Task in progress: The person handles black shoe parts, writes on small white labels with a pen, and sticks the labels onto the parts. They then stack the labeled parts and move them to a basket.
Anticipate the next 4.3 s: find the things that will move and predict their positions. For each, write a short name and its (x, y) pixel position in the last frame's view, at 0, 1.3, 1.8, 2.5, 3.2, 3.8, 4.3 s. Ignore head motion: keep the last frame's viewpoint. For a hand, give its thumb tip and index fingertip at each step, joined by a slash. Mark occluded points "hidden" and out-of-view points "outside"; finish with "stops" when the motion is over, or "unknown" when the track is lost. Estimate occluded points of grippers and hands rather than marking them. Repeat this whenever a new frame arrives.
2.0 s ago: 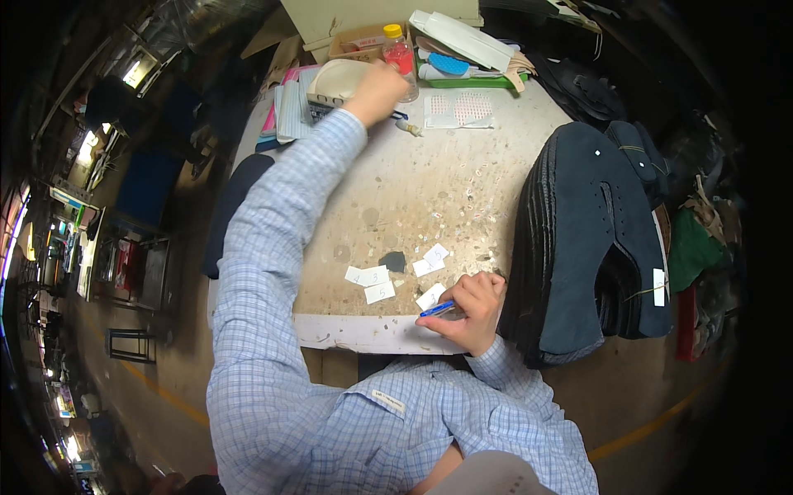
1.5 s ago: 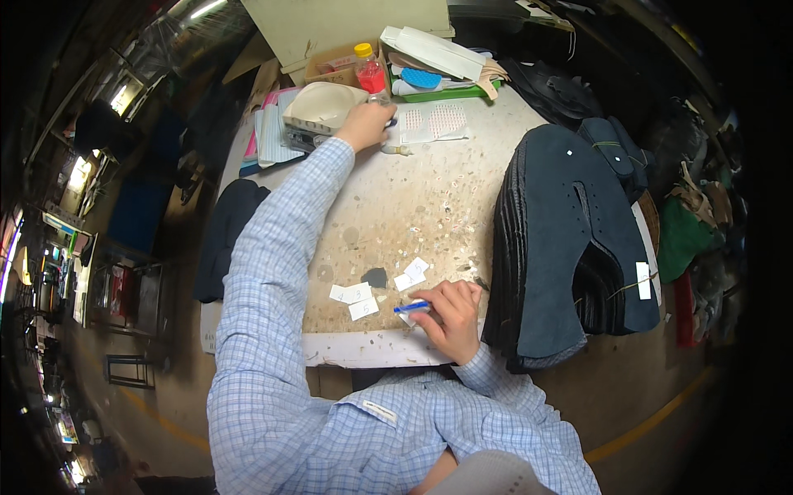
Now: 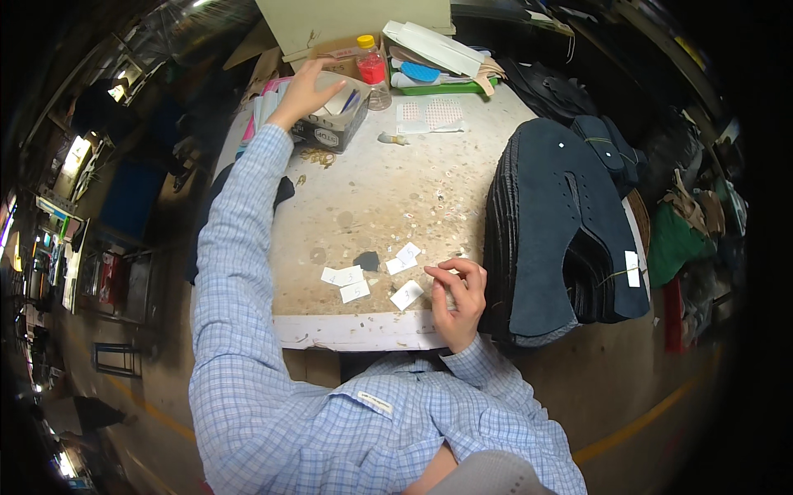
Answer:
blue pen: (349, 100) (336, 34) stops
dark box with white tray top: (332, 109) (335, 37) stops
banded bundle of black shoe tongues: (598, 142) (598, 142) (598, 142) (598, 142) (598, 142) (595, 141) (539, 101)
left hand: (342, 85)/(338, 65) (320, 75)/(314, 62) (320, 289)/(336, 250) (408, 326)/(424, 299) (500, 93)/(504, 121) (490, 96)/(497, 119) (475, 88)/(484, 107)
right hand: (439, 283)/(431, 270) (420, 290)/(413, 278) (414, 331)/(402, 320) (648, 168)/(629, 171) (607, 205)/(597, 204) (582, 198)/(564, 199) (564, 171)/(545, 169)

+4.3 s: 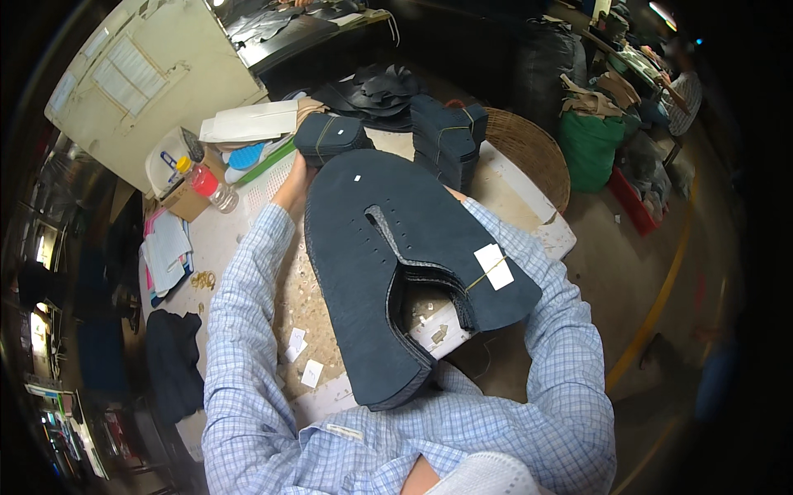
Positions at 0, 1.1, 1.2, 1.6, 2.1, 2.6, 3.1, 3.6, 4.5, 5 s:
banded bundle of black shoe tongues: (330, 136) (246, 216) (215, 263) (183, 332) (163, 383) (155, 356) (159, 357) (165, 356) (162, 339) (168, 346)
banded bundle of black shoe tongues: hidden (288, 210) (260, 241) (230, 305) (216, 332) (214, 332) (212, 332) (209, 332) (204, 349) (204, 349)
banded bundle of black shoe tongues: hidden (299, 232) (271, 262) (243, 321) (224, 350) stops
small white label: (264, 375) (264, 375) (264, 375) (264, 375) (265, 365) (237, 295) (228, 312) hidden hidden hidden
small white label: (253, 382) (253, 382) (253, 382) (253, 382) (253, 382) (253, 382) (253, 382) (255, 381) (202, 320) hidden
left hand: (298, 141)/(323, 148) (296, 245)/(281, 209) (275, 276)/(258, 241) (247, 330)/(222, 304) (237, 323)/(161, 325) (181, 314)/(153, 328) (189, 313)/(154, 326) (222, 317)/(162, 311) (196, 316)/(162, 323) (213, 318)/(163, 305)
right hand: (403, 179)/(387, 186) (358, 457)/(336, 447) (317, 435)/(303, 429) (288, 385)/(281, 375) (270, 353)/(272, 348) (239, 282)/(243, 278) (227, 296)/(228, 291) (269, 375)/(260, 368) (210, 299)/(212, 293) (280, 378)/(276, 369)

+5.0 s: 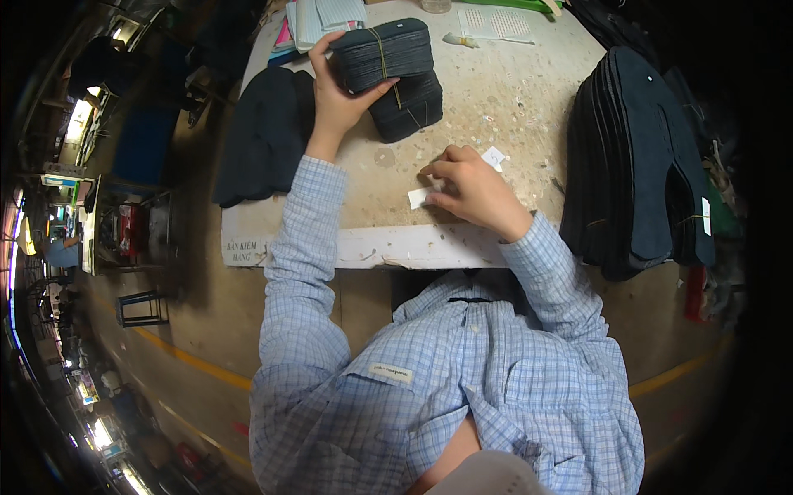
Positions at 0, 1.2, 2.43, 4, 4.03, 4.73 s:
banded bundle of black shoe tongues: (380, 54) (364, 64) (402, 66) (402, 66) (402, 66) (378, 94)
banded bundle of black shoe tongues: (404, 99) (404, 99) (404, 99) (404, 99) (404, 99) (388, 136)
banded bundle of black shoe tongues: (409, 121) (409, 121) (409, 121) (409, 121) (409, 121) (394, 156)
small white label: (421, 197) (365, 50) (391, 57) (391, 57) (391, 57) (376, 86)
left hand: (396, 85)/(343, 34) (392, 84)/(344, 38) (493, 227)/(489, 201) (351, 92)/(358, 54) (315, 96)/(320, 60) (313, 93)/(359, 85)
right hand: (435, 193)/(436, 181) (383, 28)/(382, 19) (679, 249)/(667, 227) (626, 199)/(622, 183) (611, 198)/(605, 180) (417, 99)/(415, 101)

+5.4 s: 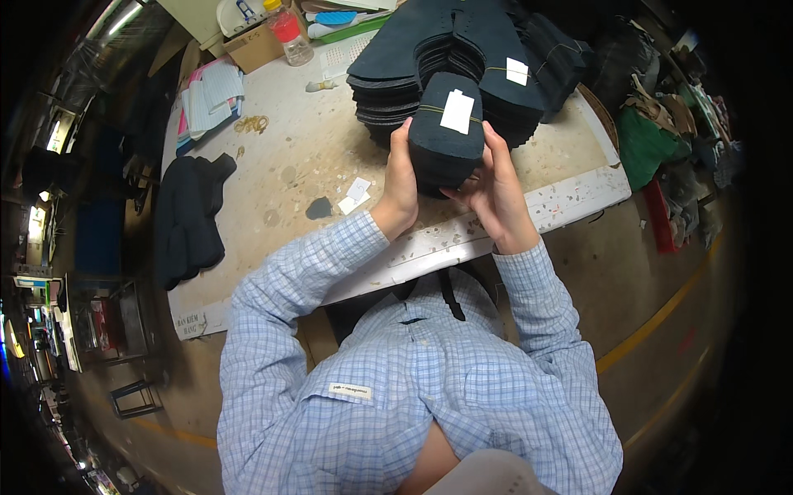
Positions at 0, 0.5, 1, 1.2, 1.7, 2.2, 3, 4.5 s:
tall stack of black U-shaped shoe uppers: (446, 62) (446, 62) (430, 66) (426, 66) (422, 65) (419, 64) (425, 67) (435, 67)
banded bundle of black shoe tongues: (449, 121) (444, 118) (452, 119) (451, 116) (453, 74) (445, 69) stops
banded bundle of black shoe tongues: (445, 166) (435, 167) (443, 168) (447, 168) (452, 119) (451, 115) (438, 115) (439, 111)
banded bundle of black shoe tongues: (441, 187) (435, 187) hidden hidden hidden hidden (441, 140) (437, 134)
small white label: (457, 113) (456, 112) (459, 112) (459, 111) (459, 70) (451, 64) stops
left hand: (398, 120)/(435, 120) (389, 150)/(426, 170) (431, 161)/(424, 165) (433, 158)/(424, 160) (435, 112)/(421, 113) (378, 70)/(419, 97) (384, 119)/(422, 131) (321, 209)/(319, 198)
right hand: (490, 127)/(455, 130) (439, 181)/(446, 119) outside outside/(435, 0) outside/(436, 1) outside outside (584, 62)/(559, 57)

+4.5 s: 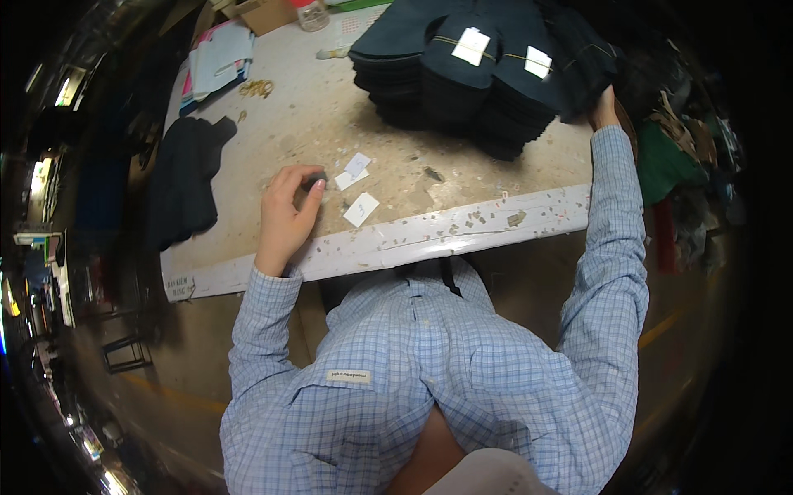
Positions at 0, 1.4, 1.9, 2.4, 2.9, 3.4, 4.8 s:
bundle of black Y-shaped shoe parts: hidden (550, 159) (550, 159) (558, 138) (548, 128) (551, 127) (566, 138)
bundle of black Y-shaped shoe parts: (585, 56) (585, 107) (612, 139) (625, 141) (625, 141) (625, 141) (640, 159)
bundle of black Y-shaped shoe parts: hidden (557, 133) (594, 149) hidden hidden hidden (607, 158)
small white label: (361, 209) (506, 210) (578, 172) (572, 121) (565, 132) (570, 125) (560, 152)
small white label: (348, 179) (348, 179) (348, 179) (348, 179) (348, 179) (348, 179) (369, 179)
left hand: (316, 182)/(316, 170) (500, 218)/(498, 210) (569, 187)/(567, 182) (550, 190)/(559, 169) (543, 159)/(549, 151) (550, 150)/(556, 137) (358, 188)/(349, 179)
right hand: (615, 68)/(589, 58) (657, 136)/(618, 125) (654, 151)/(650, 142) (581, 125)/(580, 113) (574, 126)/(573, 120) (566, 128)/(566, 119) (679, 155)/(660, 146)

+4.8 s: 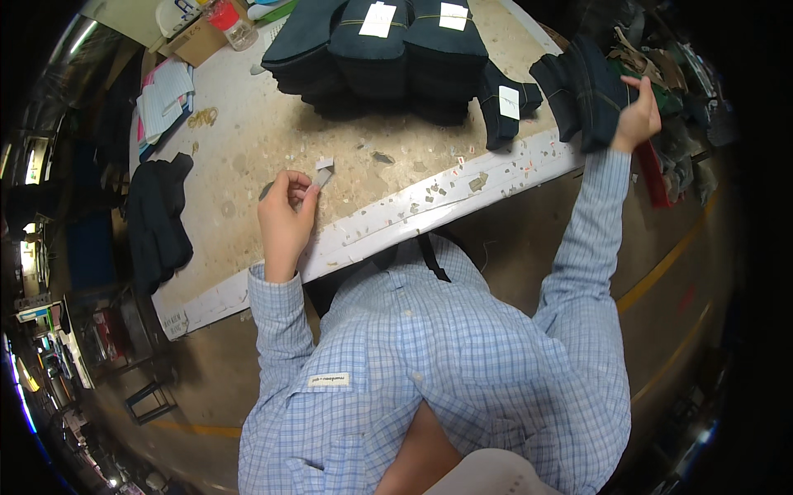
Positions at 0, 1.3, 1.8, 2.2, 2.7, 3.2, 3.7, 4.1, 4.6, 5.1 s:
bundle of black Y-shaped shoe parts: (600, 92) (565, 99) (559, 103) (553, 133) (558, 66) (517, 83) stops
bundle of black Y-shaped shoe parts: (564, 99) hidden hidden hidden (396, 187) (396, 187) (396, 187) (392, 189) (397, 198) (395, 188)
small white label: (322, 178) (581, 82) (571, 90) (569, 83) (564, 70) (520, 80) stops
small white label: (325, 163) (325, 163) (325, 163) (325, 163) (325, 163) (330, 162) (409, 151) (397, 178) (401, 200) (398, 200)
left hand: (315, 190)/(304, 184) (568, 97)/(569, 93) (563, 91)/(556, 85) (634, 97)/(627, 85) (340, 123)/(339, 128) (333, 175)/(317, 157) (403, 196)/(388, 172) (399, 212)/(390, 207) (382, 195)/(376, 189) (359, 190)/(351, 180)
right hand: (640, 78)/(618, 73) (584, 78)/(582, 66) (573, 85)/(571, 79) (581, 78)/(583, 77) (589, 55)/(584, 59) (545, 83)/(550, 70) (405, 143)/(399, 125) (403, 170)/(395, 159) (400, 194)/(388, 182) (424, 148)/(426, 140)

